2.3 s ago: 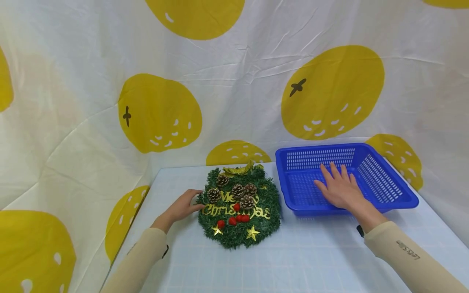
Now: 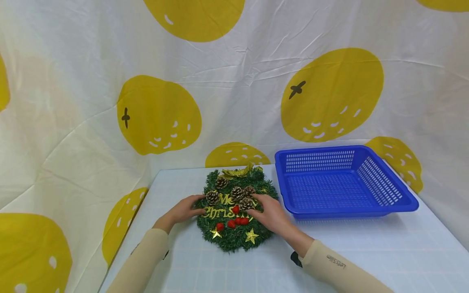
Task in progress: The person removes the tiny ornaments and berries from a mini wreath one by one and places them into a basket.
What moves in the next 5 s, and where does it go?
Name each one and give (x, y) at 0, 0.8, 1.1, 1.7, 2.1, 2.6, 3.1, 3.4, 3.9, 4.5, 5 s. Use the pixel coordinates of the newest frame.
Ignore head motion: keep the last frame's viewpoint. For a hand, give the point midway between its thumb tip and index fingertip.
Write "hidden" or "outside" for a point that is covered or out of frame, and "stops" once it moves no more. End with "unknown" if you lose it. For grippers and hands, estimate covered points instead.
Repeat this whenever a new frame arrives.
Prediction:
white-tipped brown pine cone: (246, 204) (247, 204) (246, 204) (248, 193) (254, 177) (273, 161) (284, 157) (287, 155) (289, 161) (291, 169) (292, 179)
right hand: (249, 204) (242, 205) (241, 206) (243, 195) (250, 178) (268, 162) (280, 157) (283, 156) (286, 163) (287, 173) (289, 171)

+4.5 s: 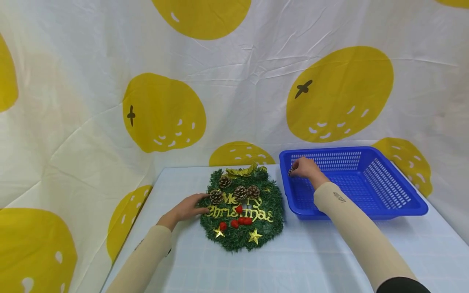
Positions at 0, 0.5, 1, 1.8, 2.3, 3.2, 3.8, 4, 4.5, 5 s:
white-tipped brown pine cone: (295, 169) (297, 180) stops
right hand: (292, 173) (294, 171) (288, 160) (262, 180) (251, 189) stops

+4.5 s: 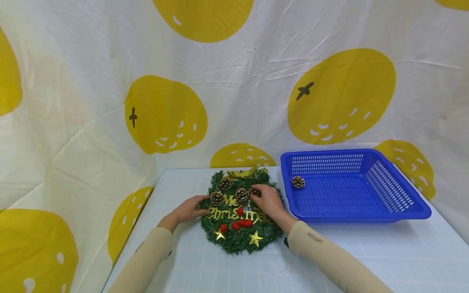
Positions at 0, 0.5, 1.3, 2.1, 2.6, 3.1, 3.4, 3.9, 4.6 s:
white-tipped brown pine cone: (256, 193) (255, 193) (254, 185) (259, 166) (281, 146) (299, 150) (304, 154) (308, 163) (309, 174)
right hand: (250, 193) (251, 192) (248, 184) (250, 162) (276, 141) (296, 145) (301, 150) (307, 160) (308, 172)

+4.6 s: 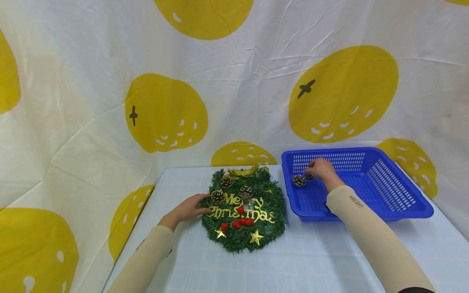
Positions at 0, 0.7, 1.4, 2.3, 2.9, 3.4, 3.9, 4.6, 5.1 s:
white-tipped brown pine cone: (245, 192) (245, 192) (245, 192) (245, 192) (245, 192) (245, 192) (246, 191) (248, 186) (250, 180)
right hand: (309, 171) (309, 164) (280, 158) (251, 167) (246, 184) (244, 190) (242, 193) (244, 187) (246, 181)

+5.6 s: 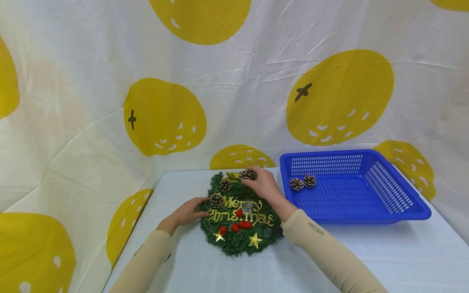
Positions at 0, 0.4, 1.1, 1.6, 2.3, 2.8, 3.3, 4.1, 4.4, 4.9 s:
white-tipped brown pine cone: (247, 175) (251, 168) (276, 151) (291, 150) (307, 157) (315, 164) hidden hidden (322, 177) (322, 177)
right hand: (243, 175) (246, 167) (272, 151) (287, 151) (305, 157) (314, 165) (314, 167) (293, 159) (279, 161) (265, 176)

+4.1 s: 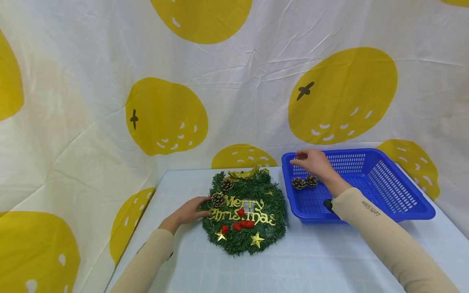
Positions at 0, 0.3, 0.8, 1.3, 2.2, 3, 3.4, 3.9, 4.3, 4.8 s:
small red berry: (250, 224) (250, 224) (250, 224) (250, 224) (250, 224) (249, 223) (249, 223) (251, 211) (250, 194) (254, 164)
right hand: (294, 158) (281, 160) (267, 175) (260, 189) (248, 218) (247, 225) (248, 224) (250, 211) (249, 194) (255, 164)

